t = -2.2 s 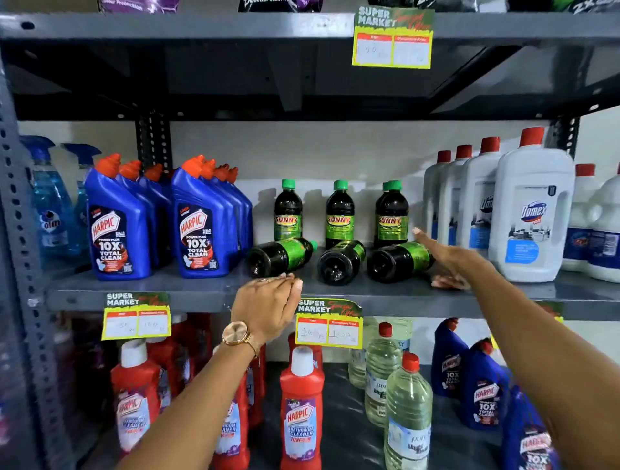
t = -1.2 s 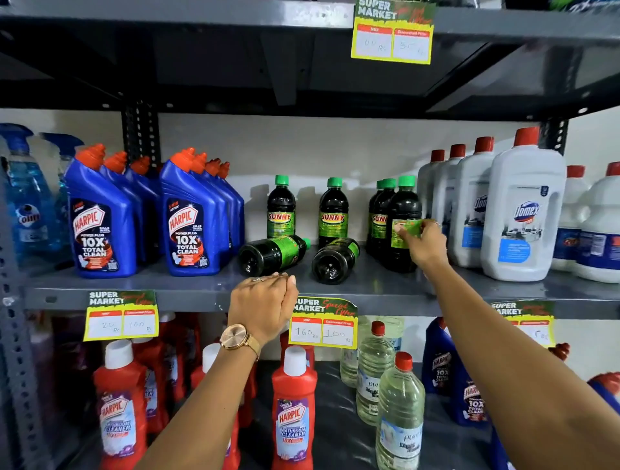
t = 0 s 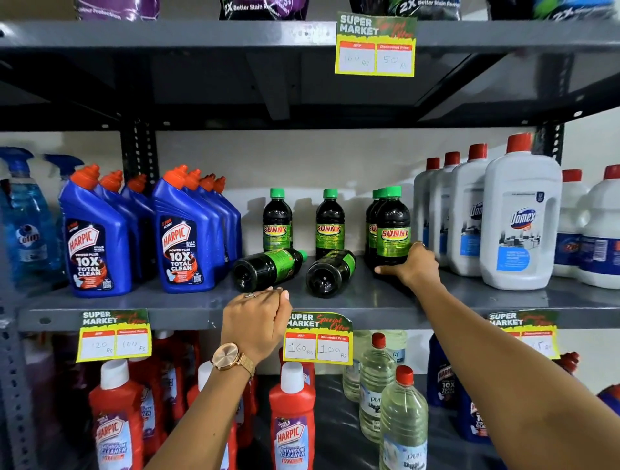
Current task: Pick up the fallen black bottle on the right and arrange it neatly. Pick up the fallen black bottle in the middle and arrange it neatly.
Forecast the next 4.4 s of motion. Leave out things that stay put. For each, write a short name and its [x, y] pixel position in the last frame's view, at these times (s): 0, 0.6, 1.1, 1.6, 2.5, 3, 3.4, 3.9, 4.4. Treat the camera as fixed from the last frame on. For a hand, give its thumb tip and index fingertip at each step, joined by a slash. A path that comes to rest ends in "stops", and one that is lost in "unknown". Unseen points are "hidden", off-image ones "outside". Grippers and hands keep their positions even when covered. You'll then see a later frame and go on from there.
black Sunny bottle with green cap: [331, 272] [331, 272] [331, 272] [345, 242] [338, 235] stops
left hand: [281, 291]/[278, 306] [282, 292]/[277, 313] [270, 301]/[275, 297] [268, 299]/[269, 308] [266, 294]/[265, 313] [266, 292]/[262, 316] [266, 292]/[262, 317] [269, 295]/[264, 316] [222, 298]/[224, 304]
right hand: [374, 270]/[407, 256] [370, 272]/[407, 256] [318, 245]/[346, 271] [329, 241]/[352, 261] [320, 272]/[346, 259] [318, 271]/[353, 261] [315, 276]/[349, 262] [315, 268]/[360, 248] [246, 239]/[288, 270]

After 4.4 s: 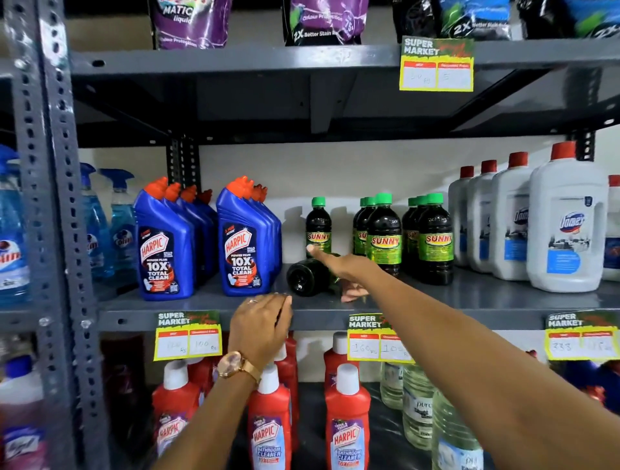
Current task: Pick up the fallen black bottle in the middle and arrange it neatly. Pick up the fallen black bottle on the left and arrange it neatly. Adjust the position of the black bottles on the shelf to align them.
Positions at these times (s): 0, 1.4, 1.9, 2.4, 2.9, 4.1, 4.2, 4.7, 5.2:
black Sunny bottle with green cap: [313, 275] [325, 242] stops
left hand: [288, 300]/[285, 306] [291, 304]/[290, 303] [292, 305]/[291, 305] [293, 304]/[292, 309] [341, 283]/[304, 259] [337, 284]/[310, 266] [337, 283]/[313, 268] [341, 285]/[316, 272] [334, 289]/[295, 260]
right hand: [305, 244]/[337, 275] [303, 271]/[342, 260] [307, 276]/[337, 268] [301, 274]/[321, 269] [378, 275]/[414, 264] [366, 282]/[388, 267] [365, 283]/[390, 268] [367, 280]/[393, 270] [383, 280]/[403, 275]

